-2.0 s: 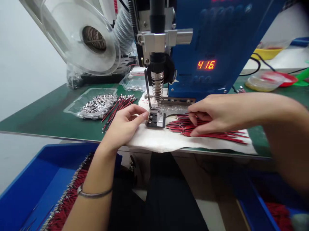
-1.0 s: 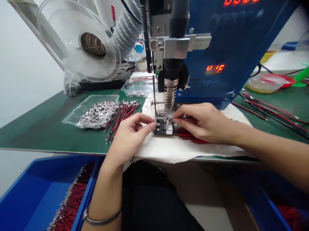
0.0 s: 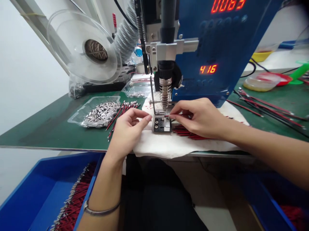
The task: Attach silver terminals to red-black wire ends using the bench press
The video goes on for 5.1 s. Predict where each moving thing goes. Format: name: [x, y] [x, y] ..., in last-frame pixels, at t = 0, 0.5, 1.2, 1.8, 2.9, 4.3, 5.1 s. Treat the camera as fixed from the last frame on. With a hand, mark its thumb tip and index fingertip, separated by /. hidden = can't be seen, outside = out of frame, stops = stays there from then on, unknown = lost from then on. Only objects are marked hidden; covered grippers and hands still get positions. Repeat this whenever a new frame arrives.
small silver terminal: [152, 116] [158, 110] [163, 113] stops
left hand: [155, 118]/[149, 120] [162, 106]/[158, 111] [165, 111]/[161, 115] stops

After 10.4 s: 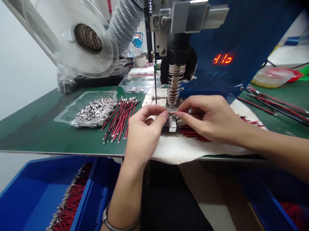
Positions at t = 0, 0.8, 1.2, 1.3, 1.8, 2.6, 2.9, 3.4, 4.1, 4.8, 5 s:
small silver terminal: [169, 112] [169, 112] [169, 112] [169, 113] [169, 113] [118, 133] [133, 144] [171, 130] [164, 114] [157, 98] [163, 99]
left hand: [169, 112]/[167, 112] [169, 112]/[166, 112] [169, 111]/[167, 112] [169, 111]/[167, 112] [169, 112]/[167, 113] [119, 134]/[116, 140] [132, 144]/[131, 149] [171, 131]/[171, 137] unknown

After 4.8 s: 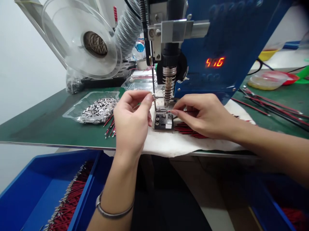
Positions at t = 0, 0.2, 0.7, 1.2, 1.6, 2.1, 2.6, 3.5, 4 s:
small silver terminal: [154, 96] [159, 98] [162, 106] [165, 109] stops
left hand: [154, 95]/[150, 96] [159, 96]/[158, 97] [163, 106]/[161, 107] [165, 107]/[163, 109] stops

